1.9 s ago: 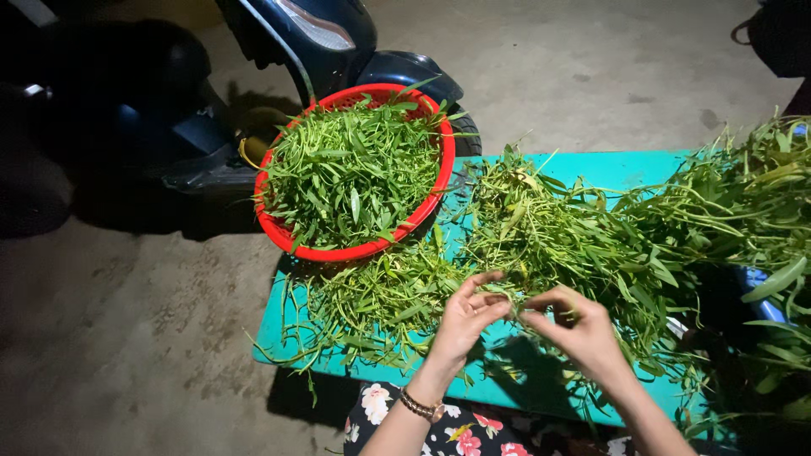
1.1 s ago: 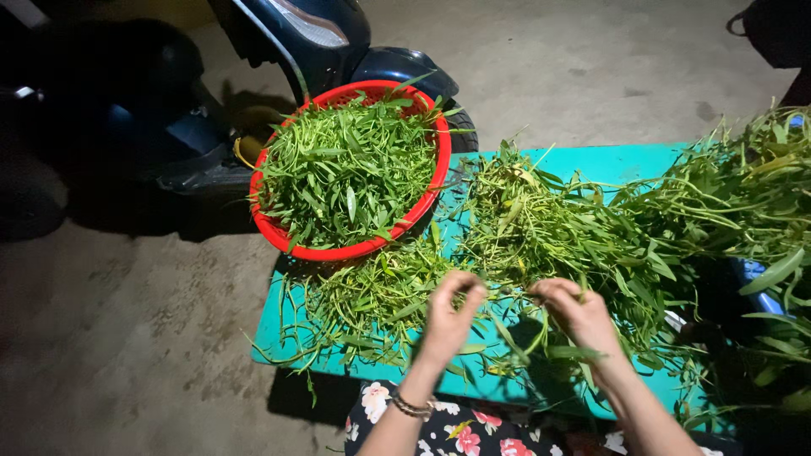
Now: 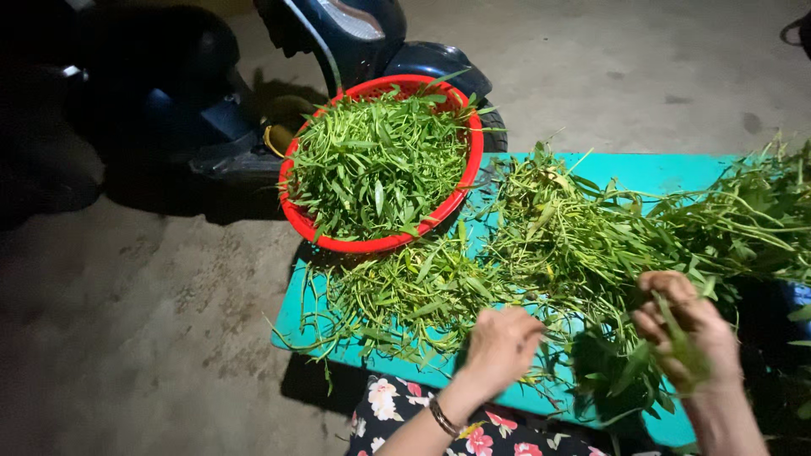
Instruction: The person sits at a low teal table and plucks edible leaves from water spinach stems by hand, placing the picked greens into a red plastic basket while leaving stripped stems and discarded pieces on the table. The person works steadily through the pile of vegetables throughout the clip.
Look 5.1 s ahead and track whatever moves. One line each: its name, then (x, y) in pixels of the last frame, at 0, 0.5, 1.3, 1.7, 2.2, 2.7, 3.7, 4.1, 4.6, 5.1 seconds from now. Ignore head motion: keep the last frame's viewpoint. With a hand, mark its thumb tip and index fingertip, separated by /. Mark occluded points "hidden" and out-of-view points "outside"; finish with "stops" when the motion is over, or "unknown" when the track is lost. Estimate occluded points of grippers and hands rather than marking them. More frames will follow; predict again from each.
bunch of water spinach sprigs: (651, 345) (666, 348) (617, 356) (617, 384) (642, 357) (586, 351) (572, 366) (595, 354) (591, 364) (637, 359)
leafy water spinach sprig: hidden hidden hidden (558, 315) (550, 303) (535, 309) hidden hidden hidden hidden
left hand: (530, 335)/(534, 333) (423, 286)/(418, 253) (497, 305)/(495, 288) (535, 328)/(540, 296) (496, 313)/(493, 304) (505, 320)/(502, 314) (538, 335)/(549, 332) (527, 318)/(531, 318) (547, 343)/(548, 343) (459, 292)/(455, 262)
right hand: (671, 283)/(656, 284) (683, 280)/(670, 288) (596, 323)/(611, 308) (592, 350)/(589, 352) (613, 318)/(620, 325) (567, 335)/(559, 302) (570, 306)/(557, 302) (600, 294)/(587, 289) (593, 297)/(581, 293) (671, 292)/(664, 289)

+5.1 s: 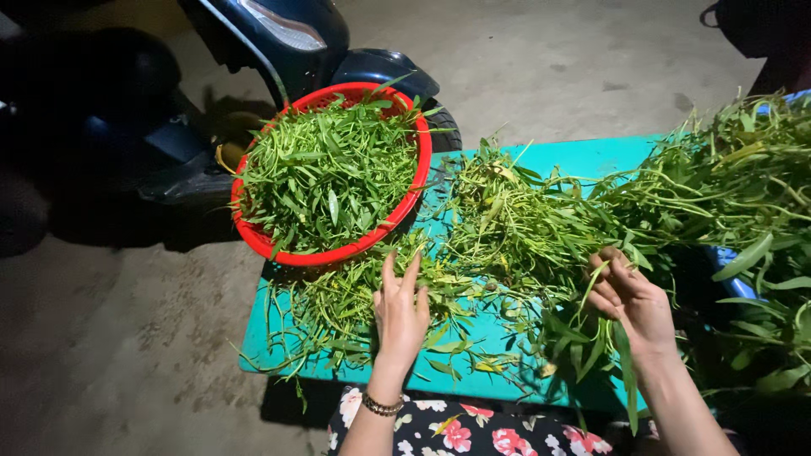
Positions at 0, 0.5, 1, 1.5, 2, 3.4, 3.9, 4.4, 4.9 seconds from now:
bunch of water spinach sprigs: (596, 329) (602, 328) (607, 328) (552, 341) (596, 323) (582, 286) (588, 290) (582, 290) (557, 302)
leafy water spinach sprig: hidden hidden hidden hidden hidden hidden (488, 167) (489, 186) (483, 268)
left hand: (423, 288)/(416, 258) (424, 287)/(431, 273) (419, 288)/(407, 258) (504, 320)/(502, 311) (402, 273)/(380, 246) (370, 272)/(351, 253) (484, 182)/(486, 169) (471, 174)/(472, 169) (447, 248)/(453, 245)
right hand: (618, 262)/(612, 260) (632, 260)/(618, 255) (641, 260)/(629, 256) (549, 277)/(536, 278) (584, 266)/(578, 257) (558, 266)/(564, 240) (557, 262)/(548, 257) (552, 262)/(543, 259) (525, 275)/(519, 274)

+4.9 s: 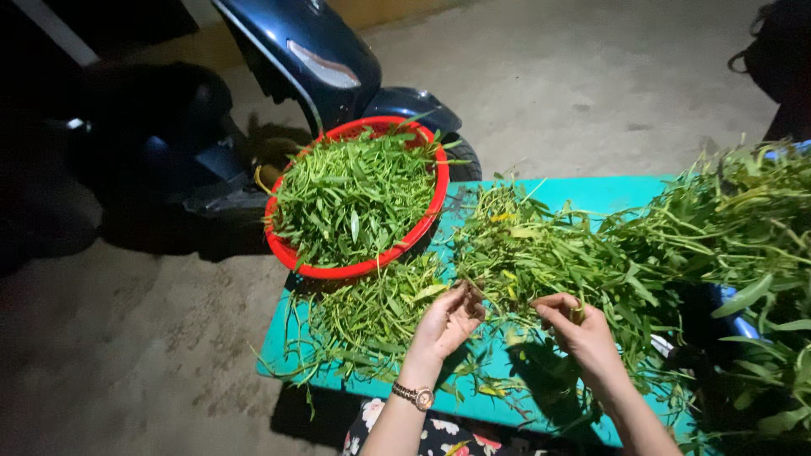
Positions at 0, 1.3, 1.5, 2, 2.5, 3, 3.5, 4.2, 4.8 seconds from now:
bunch of water spinach sprigs: (573, 339) (555, 371) (554, 372) (630, 353) (620, 352) (580, 341) (538, 357) (543, 358) (555, 361)
leafy water spinach sprig: hidden hidden hidden hidden (500, 266) (478, 275) (504, 323) hidden hidden
left hand: (464, 276)/(470, 274) (518, 341)/(519, 332) (512, 334)/(513, 330) (489, 263)/(490, 256) (453, 271)/(453, 265) (447, 301)/(450, 295) (482, 333)/(483, 330) (501, 341)/(513, 336) (503, 345)/(520, 343)
right hand: (541, 309)/(535, 308) (545, 321)/(539, 321) (541, 322)/(535, 320) (629, 291)/(616, 295) (618, 290)/(609, 293) (544, 315)/(541, 310) (515, 348)/(507, 324) (545, 315)/(535, 318) (566, 305)/(556, 306)

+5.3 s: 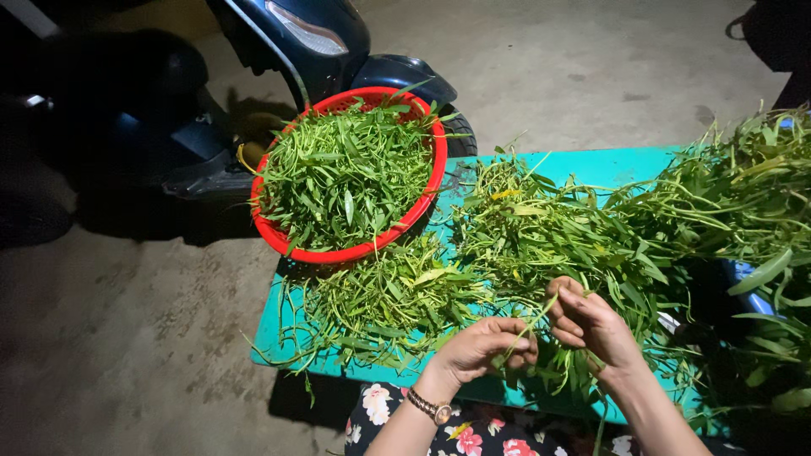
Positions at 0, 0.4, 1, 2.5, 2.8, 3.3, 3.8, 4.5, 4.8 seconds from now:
bunch of water spinach sprigs: (558, 347) (622, 336) (628, 330) (580, 336) (550, 339) (568, 343) (553, 339) (656, 338) (657, 336)
left hand: (528, 340)/(538, 341) (437, 295)/(440, 291) (476, 250)/(471, 245) (460, 283)/(461, 265) (519, 317)/(523, 312) (476, 290)/(474, 288) (528, 323)/(523, 317) (521, 354)/(525, 330) (525, 359)/(516, 344)
right hand: (568, 290)/(557, 292) (642, 284)/(627, 284) (633, 272)/(620, 279) (575, 281)/(565, 279) (541, 294)/(532, 293) (572, 282)/(560, 278) (558, 287)/(550, 285) (681, 263)/(673, 266) (651, 282)/(649, 281)

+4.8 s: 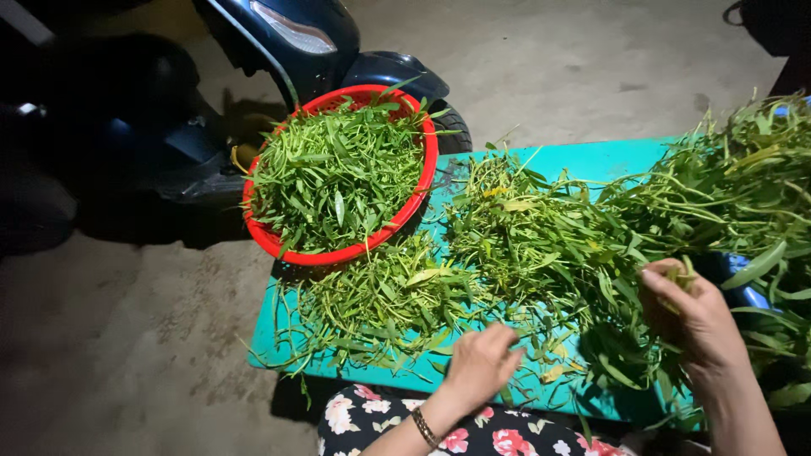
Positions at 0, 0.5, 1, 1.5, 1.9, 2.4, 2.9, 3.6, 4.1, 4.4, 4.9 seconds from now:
bunch of water spinach sprigs: (659, 332) (641, 326) (635, 332) (640, 326) (587, 330) (598, 338) (599, 338) (585, 335) (583, 317) (583, 314) (576, 314)
pile of water spinach scraps: (375, 299) (359, 298) (369, 304) (362, 303) stops
left hand: (524, 357)/(514, 342) (417, 280)/(410, 281) (572, 423)/(591, 401) (422, 327)/(446, 311) (448, 329)/(452, 313) (488, 308)/(487, 296) (484, 307)/(480, 303) (440, 288)/(437, 286) (402, 277)/(401, 275) (371, 274)/(364, 275) (357, 271)/(348, 270)
right hand: (651, 276)/(649, 275) (618, 280)/(619, 282) (612, 288)/(614, 290) (612, 285)/(613, 288) (561, 309)/(556, 305) (590, 335)/(587, 310) (595, 325)/(595, 310) (587, 320)/(587, 307) (561, 287)/(560, 280) (561, 288)/(560, 281) (552, 289)/(551, 281)

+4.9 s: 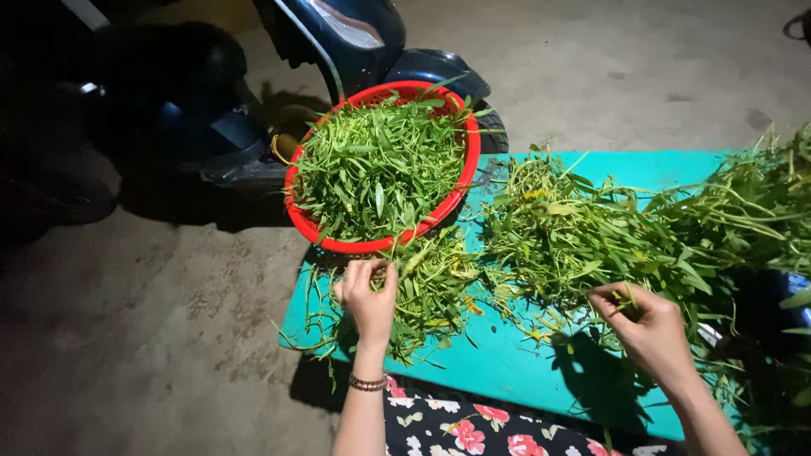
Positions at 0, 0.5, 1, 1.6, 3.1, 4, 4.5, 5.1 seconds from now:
bunch of water spinach sprigs: (621, 329) (616, 327) (624, 333) (657, 335) (645, 325) (604, 330) (625, 331) (607, 325)
left hand: (393, 265)/(385, 264) (401, 270)/(400, 266) (471, 293)/(471, 290) (561, 288)/(556, 275) (490, 257)/(488, 252) (478, 291)/(475, 285) (454, 283)/(447, 266) (509, 269)/(502, 268)
right hand: (597, 301)/(594, 293) (591, 301)/(590, 291) (622, 287)/(603, 281) (649, 288)/(633, 284) (624, 293)/(619, 289) (578, 303)/(573, 291) (599, 301)/(595, 293) (579, 303)/(577, 278)

